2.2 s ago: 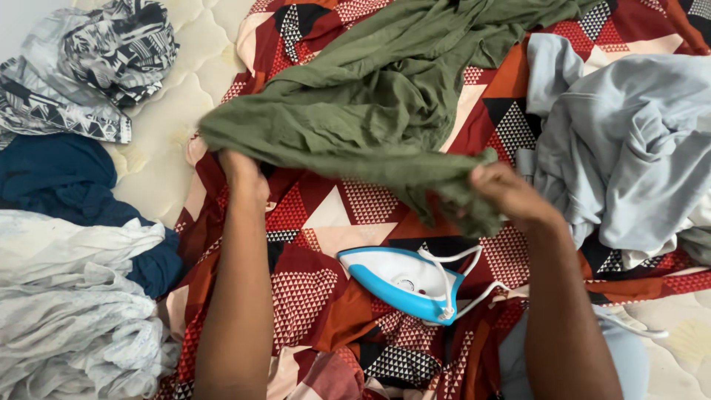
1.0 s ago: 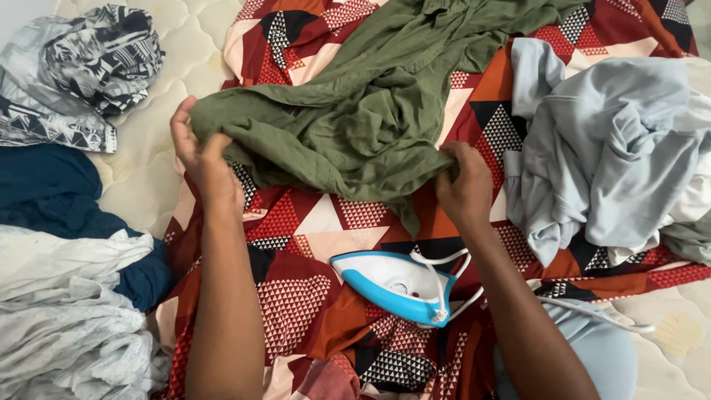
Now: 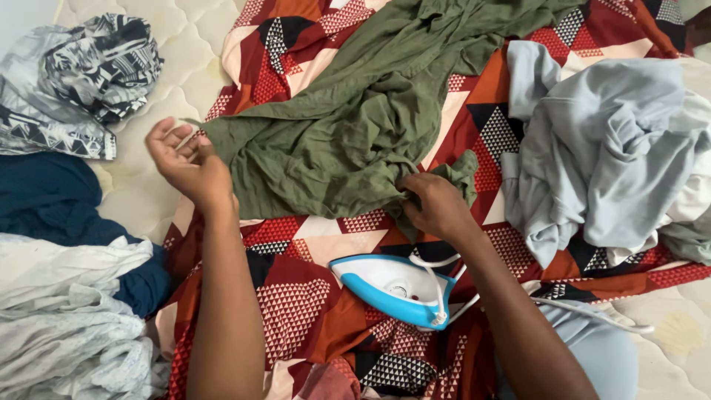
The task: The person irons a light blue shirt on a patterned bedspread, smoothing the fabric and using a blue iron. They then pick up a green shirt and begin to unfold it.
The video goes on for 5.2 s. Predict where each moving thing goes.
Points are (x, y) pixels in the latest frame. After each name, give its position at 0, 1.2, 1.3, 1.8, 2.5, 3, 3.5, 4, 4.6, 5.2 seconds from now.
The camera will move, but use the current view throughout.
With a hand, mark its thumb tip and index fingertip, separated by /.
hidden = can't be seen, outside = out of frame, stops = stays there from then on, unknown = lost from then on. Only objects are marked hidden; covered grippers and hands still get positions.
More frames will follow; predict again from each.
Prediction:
olive green shirt: (372, 117) (377, 116) (377, 115) (395, 115) (376, 116) (372, 112) (366, 114) (381, 131) (376, 132) (381, 120)
left hand: (206, 147)/(172, 122) (252, 121)/(251, 121) (259, 124)/(262, 124) (319, 200)/(321, 179) (240, 140)/(228, 138) (218, 125)/(203, 114) (228, 139)/(240, 104) (227, 139)/(277, 118) (221, 154)/(259, 123) (258, 126)/(219, 90)
right hand: (408, 205)/(399, 183) (428, 186)/(419, 159) (433, 174)/(430, 152) (422, 183)/(421, 152) (455, 165)/(456, 137) (402, 207)/(390, 178) (407, 176)/(407, 163) (402, 178)/(415, 143) (391, 190)/(391, 155) (409, 174)/(451, 125)

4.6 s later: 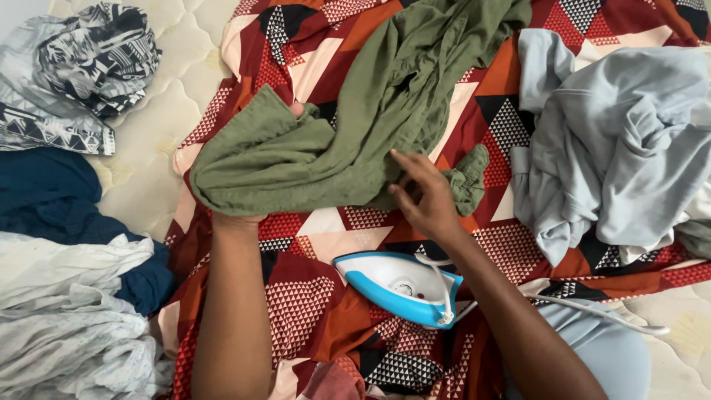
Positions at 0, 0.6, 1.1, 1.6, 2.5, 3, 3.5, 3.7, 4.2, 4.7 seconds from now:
olive green shirt: (378, 128) (383, 116) (393, 110) (384, 105) (390, 113) (390, 114) (394, 114) (394, 112) (393, 115) (397, 120)
left hand: (217, 152)/(257, 120) (255, 123)/(215, 86) (227, 143)/(212, 107) (236, 134)/(191, 112) (371, 183)/(376, 173) (368, 185)/(355, 187) (315, 153)/(314, 172) (317, 152)/(308, 173) (255, 151)/(271, 162) (355, 206)/(320, 139)
right hand: (393, 188)/(393, 152) (412, 171)/(455, 121) (447, 158)/(460, 140) (450, 154)/(456, 148) (424, 168)/(431, 165) (392, 189)/(398, 181) (424, 177)/(425, 154) (442, 157)/(447, 150) (444, 160)/(451, 150) (415, 177)/(456, 146)

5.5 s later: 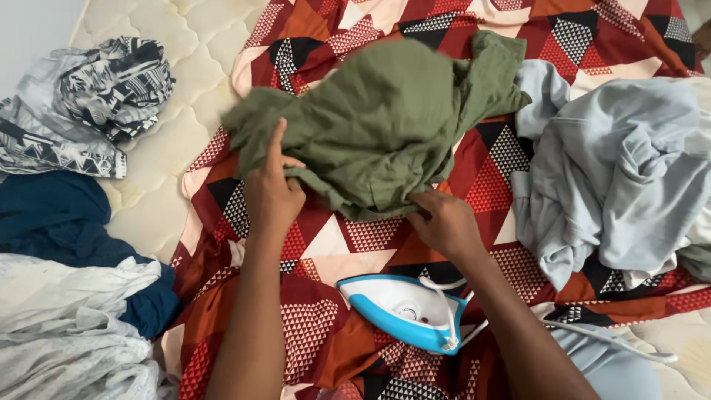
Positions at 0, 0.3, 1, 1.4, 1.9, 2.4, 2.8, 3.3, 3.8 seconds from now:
olive green shirt: (380, 124) (374, 137) (378, 142) (378, 145) (385, 142) (384, 153) (385, 153) (382, 153) (378, 149)
left hand: (292, 177)/(284, 126) (295, 189)/(305, 190) (348, 186)/(332, 193) (345, 182)/(328, 191) (304, 159)/(301, 168) (352, 194)/(330, 176) (334, 164)/(317, 180) (330, 159)/(314, 165) (377, 223)/(391, 214)
right hand: (410, 215)/(417, 203) (409, 220)/(424, 212) (392, 228)/(384, 219) (433, 190)/(448, 162) (492, 174)/(485, 173) (466, 180)/(479, 169) (510, 181)/(540, 176) (474, 170)/(475, 170) (483, 189)/(497, 156)

